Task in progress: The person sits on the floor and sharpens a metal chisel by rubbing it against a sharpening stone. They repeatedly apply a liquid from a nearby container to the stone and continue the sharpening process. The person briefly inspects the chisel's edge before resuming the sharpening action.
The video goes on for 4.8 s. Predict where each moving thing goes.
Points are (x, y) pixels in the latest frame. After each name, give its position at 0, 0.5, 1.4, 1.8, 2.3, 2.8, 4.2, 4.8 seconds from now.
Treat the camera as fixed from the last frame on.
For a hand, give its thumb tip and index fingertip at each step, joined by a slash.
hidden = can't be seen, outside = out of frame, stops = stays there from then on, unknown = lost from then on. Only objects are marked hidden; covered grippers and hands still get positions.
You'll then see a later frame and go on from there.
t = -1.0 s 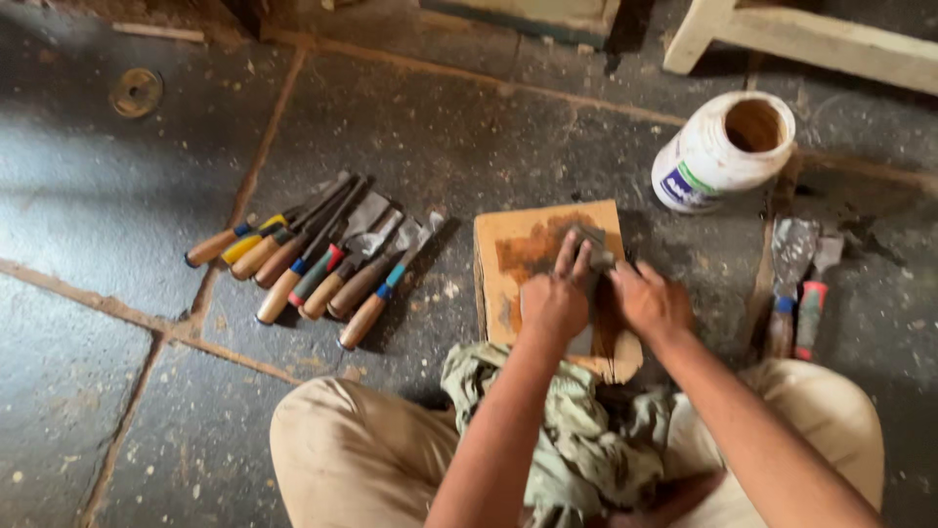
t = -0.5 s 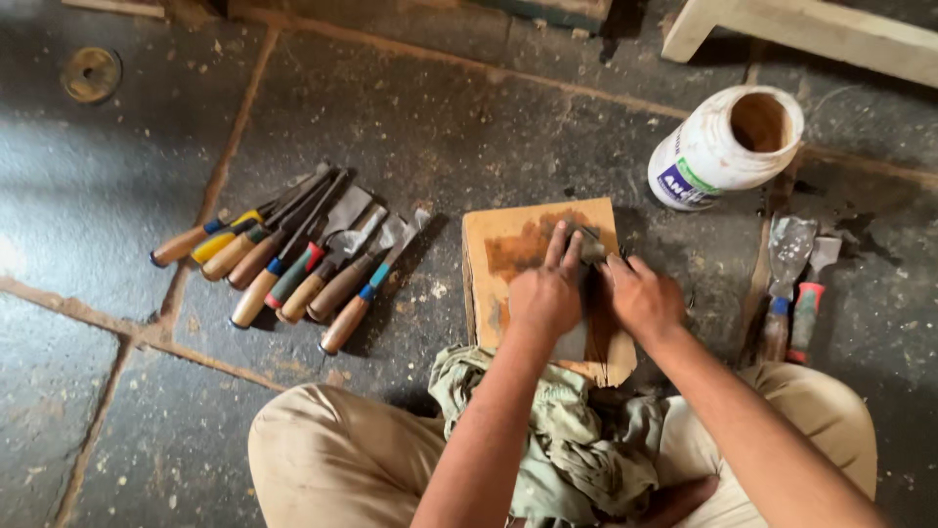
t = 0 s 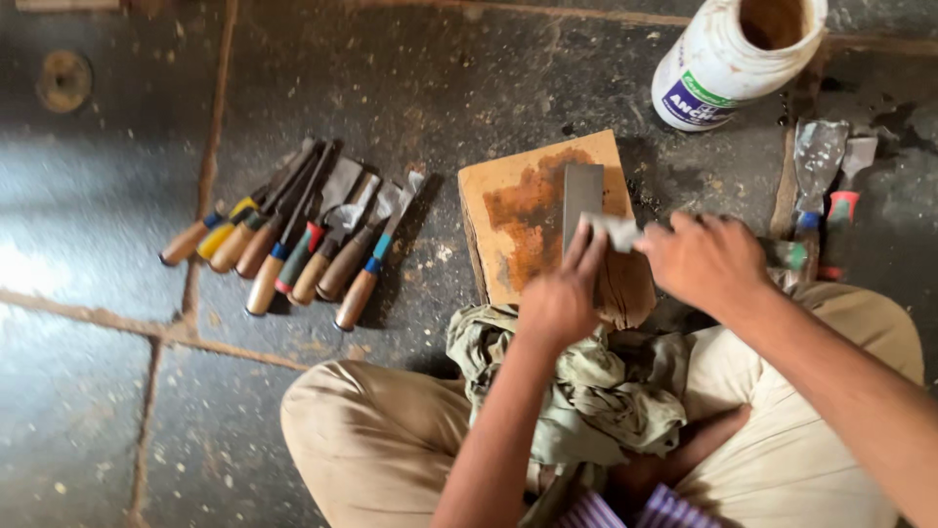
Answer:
wide chisel with green handle: (633, 236) (638, 231) (629, 197) (621, 197) (618, 206) (627, 228) (640, 227) (638, 197)
left hand: (585, 302)/(598, 237) (594, 311)/(603, 250) (579, 253)/(592, 188) (627, 251)/(587, 189) (625, 263)/(578, 201) (579, 288)/(552, 229) (614, 256)/(607, 182) (644, 239)/(602, 155)
right hand: (653, 243)/(667, 241) (659, 233)/(675, 229) (638, 218)/(657, 218) (636, 223)/(649, 214) (630, 226)/(647, 220) (663, 239)/(658, 219) (674, 253)/(674, 212) (664, 217)/(670, 192)

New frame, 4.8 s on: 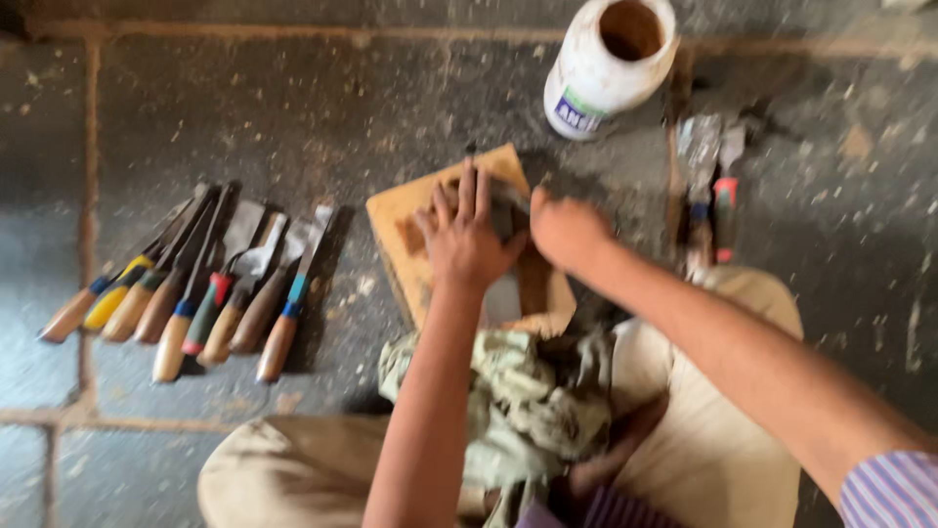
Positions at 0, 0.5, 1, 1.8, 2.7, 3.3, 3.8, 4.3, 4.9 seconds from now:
wide chisel with green handle: (522, 204) (533, 269) (529, 242) (586, 504) (569, 497) (561, 494) (549, 489) (731, 156) (646, 11)
left hand: (530, 241)/(482, 167) (522, 321)/(489, 258) (512, 326)/(486, 271) outside outside outside outside/(544, 525) (400, 520)/outside (406, 359)/(439, 366)
right hand: (548, 220)/(550, 197) (565, 281)/(561, 263) (566, 260)/(558, 231) (630, 476)/(629, 438) (615, 482)/(609, 449) (611, 477)/(602, 447) (602, 474)/(592, 442) (740, 223)/(756, 182) (664, 18)/outside

